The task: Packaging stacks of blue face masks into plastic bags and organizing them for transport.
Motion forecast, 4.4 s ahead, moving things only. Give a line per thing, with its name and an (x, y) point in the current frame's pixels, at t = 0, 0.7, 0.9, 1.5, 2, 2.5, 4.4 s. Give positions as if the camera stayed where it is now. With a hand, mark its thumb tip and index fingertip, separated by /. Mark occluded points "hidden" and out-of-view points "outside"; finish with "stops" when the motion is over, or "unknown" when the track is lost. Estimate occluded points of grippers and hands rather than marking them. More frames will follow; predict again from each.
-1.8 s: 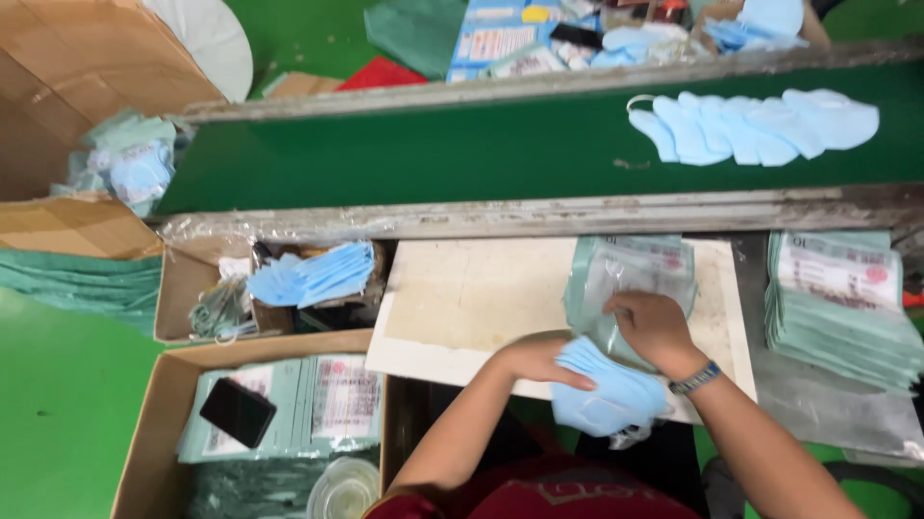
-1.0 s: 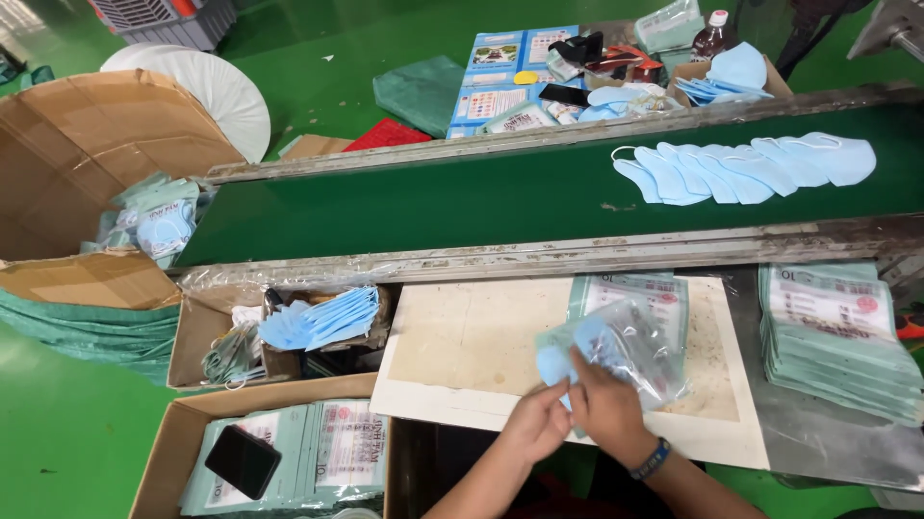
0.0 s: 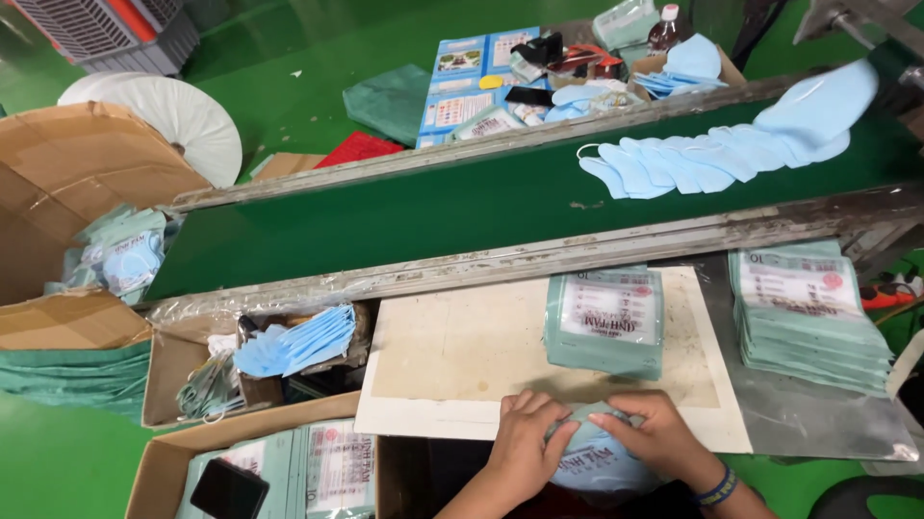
stack of blue face masks: (595, 461) (135, 175) (135, 237) (135, 237) (135, 237) (135, 237) hidden
printed plastic mask bag: (595, 450) (138, 177) (133, 235) (133, 235) (133, 235) (133, 235) hidden
stack of blue face masks: (707, 159) (707, 159) (663, 177) (585, 173) (522, 312) (503, 397) (510, 385)
left hand: (572, 430)/(565, 422) (361, 325)/(360, 314) (431, 337)/(435, 330) (598, 194)/(552, 183) (524, 355)/(514, 323) (510, 408)/(500, 369) (560, 362)/(554, 347)
right hand: (602, 421)/(614, 426) (690, 208)/(728, 178) (669, 202)/(703, 200) (589, 210)/(608, 203) (562, 375)/(545, 327) (518, 417)/(517, 390) unknown

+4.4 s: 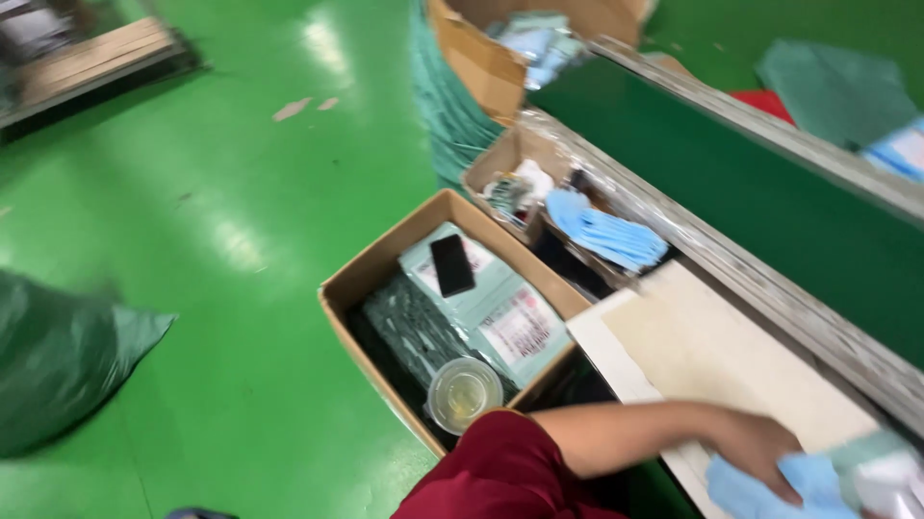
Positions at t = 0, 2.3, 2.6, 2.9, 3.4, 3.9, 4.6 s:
stack of blue face masks: (780, 487) outside (769, 117) (615, 45) stops
printed plastic mask bag: hidden outside (756, 125) (616, 42) stops
stack of blue face masks: outside outside outside outside outside (801, 492) outside
left hand: (792, 509)/(794, 488) outside (663, 221)/(668, 234) (743, 348)/(749, 341) outside (723, 497)/(786, 455) outside/(788, 459)

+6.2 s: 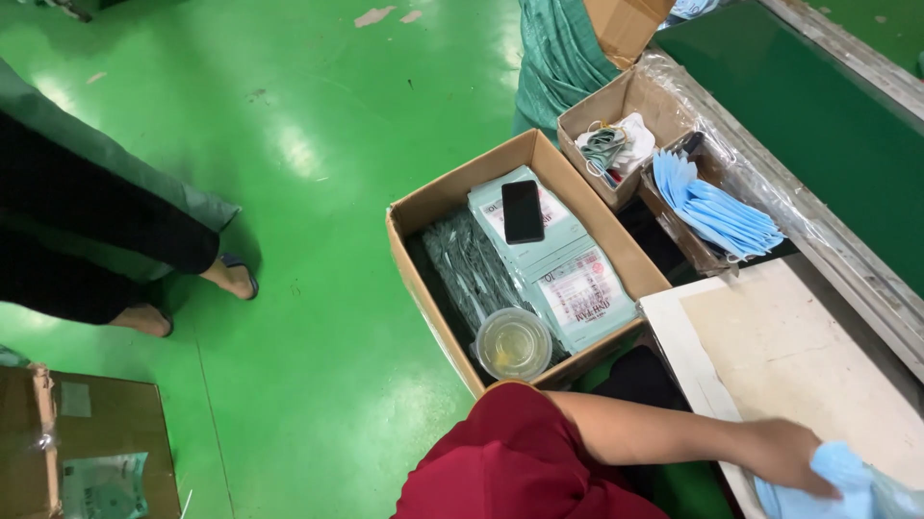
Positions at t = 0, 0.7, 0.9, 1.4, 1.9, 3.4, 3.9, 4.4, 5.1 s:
stack of blue face masks: (837, 487) outside outside outside outside (883, 34) stops
printed plastic mask bag: hidden outside outside outside outside (890, 33) stops
left hand: (837, 511)/(833, 494) outside outside outside (698, 275)/(694, 267) outside (738, 482)/(785, 451) outside/(781, 501) outside

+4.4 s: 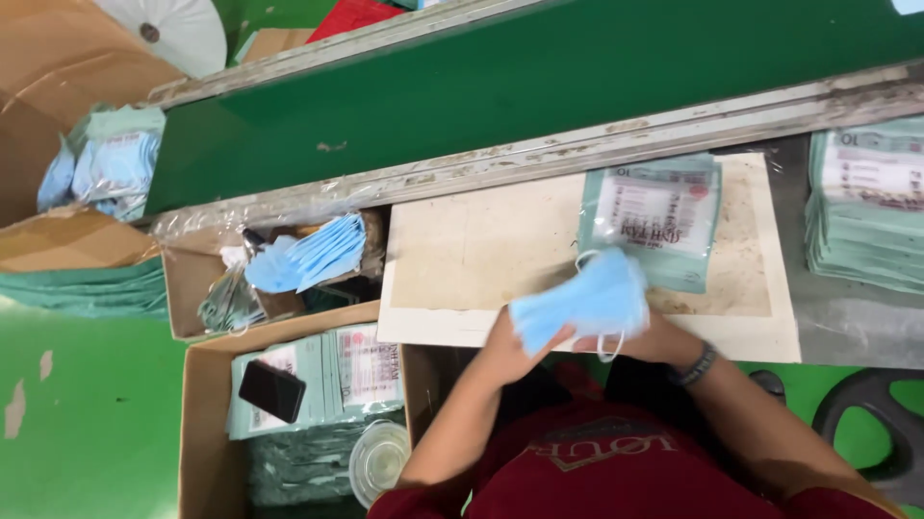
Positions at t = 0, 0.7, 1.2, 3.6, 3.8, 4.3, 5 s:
stack of blue face masks: (580, 303) (654, 352) (576, 297) (171, 61) (76, 104) stops
printed plastic mask bag: (650, 221) (671, 212) (660, 263) (159, 74) (51, 60) stops
left hand: (562, 341)/(557, 301) (631, 345)/(628, 297) (576, 290)/(573, 277) (331, 230)/(348, 227) (476, 251)/(480, 251) (520, 267)/(510, 248) (516, 273)/(507, 253)
right hand: (588, 325)/(579, 290) (657, 254)/(644, 230) (621, 277)/(609, 259) (755, 265)/(736, 264) (689, 281)/(683, 269) (704, 260)/(732, 229) (698, 264)/(725, 234)

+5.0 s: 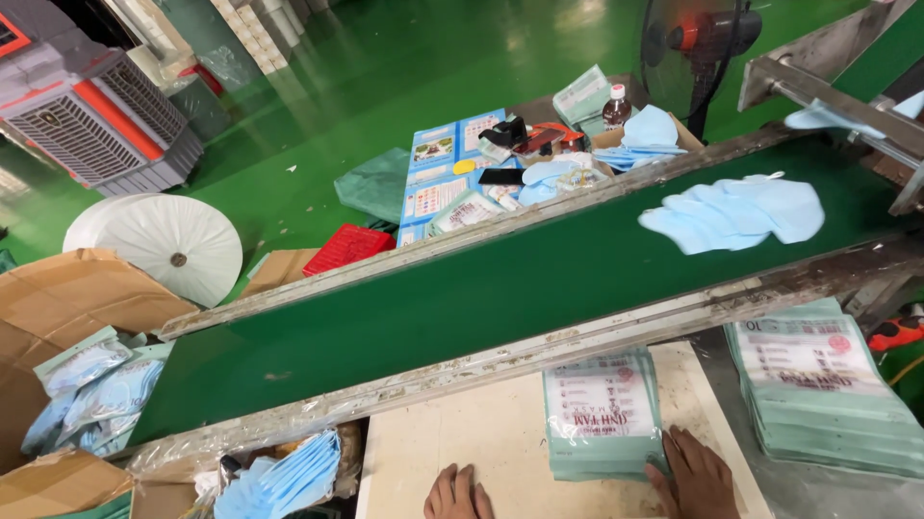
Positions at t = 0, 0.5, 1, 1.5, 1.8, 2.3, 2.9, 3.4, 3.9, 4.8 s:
stack of blue face masks: (733, 213) (733, 213) (531, 273) (534, 258) (505, 396) outside outside (538, 508) outside outside
left hand: (478, 489)/(468, 466) (475, 496)/(464, 474) (484, 367)/(466, 354) (543, 276)/(509, 255) (513, 424)/(468, 345) outside/(486, 485) outside/(497, 486) outside/(508, 492) outside/(497, 507) outside
right hand: (653, 468)/(669, 434) (669, 324)/(690, 287) (546, 285)/(570, 265) (556, 269)/(565, 258) (557, 409)/(544, 381) outside/(508, 474) outside/(517, 497) outside/(526, 497) (623, 466)/(620, 461) (617, 443)/(606, 425)

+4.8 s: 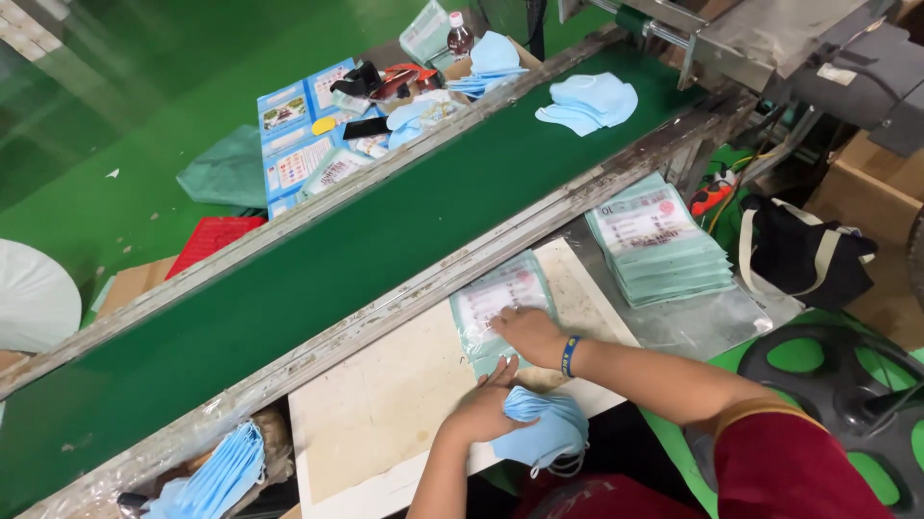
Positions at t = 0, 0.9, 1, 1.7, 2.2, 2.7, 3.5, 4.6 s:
stack of blue face masks: (544, 428) (438, 376) (456, 396) (481, 475) (487, 486) (433, 405) outside outside
printed plastic mask bag: (501, 310) (450, 363) (463, 398) (484, 455) (492, 469) (430, 396) outside outside
stack of blue face masks: (588, 102) (588, 102) (588, 102) (588, 102) (588, 102) (588, 102) (504, 155) (421, 246)
left hand: (535, 429)/(530, 400) (451, 400)/(463, 378) (466, 403)/(485, 392) (488, 437)/(472, 413) (501, 446)/(490, 439) (380, 389)/(385, 387) (411, 423)/(398, 409) (433, 268)/(382, 244)
right hand: (510, 336)/(498, 325) (461, 426)/(437, 394) (470, 454)/(440, 420) (509, 418)/(507, 414) (525, 423)/(524, 418) (576, 347)/(562, 339) (523, 163)/(545, 136) (454, 232)/(446, 217)

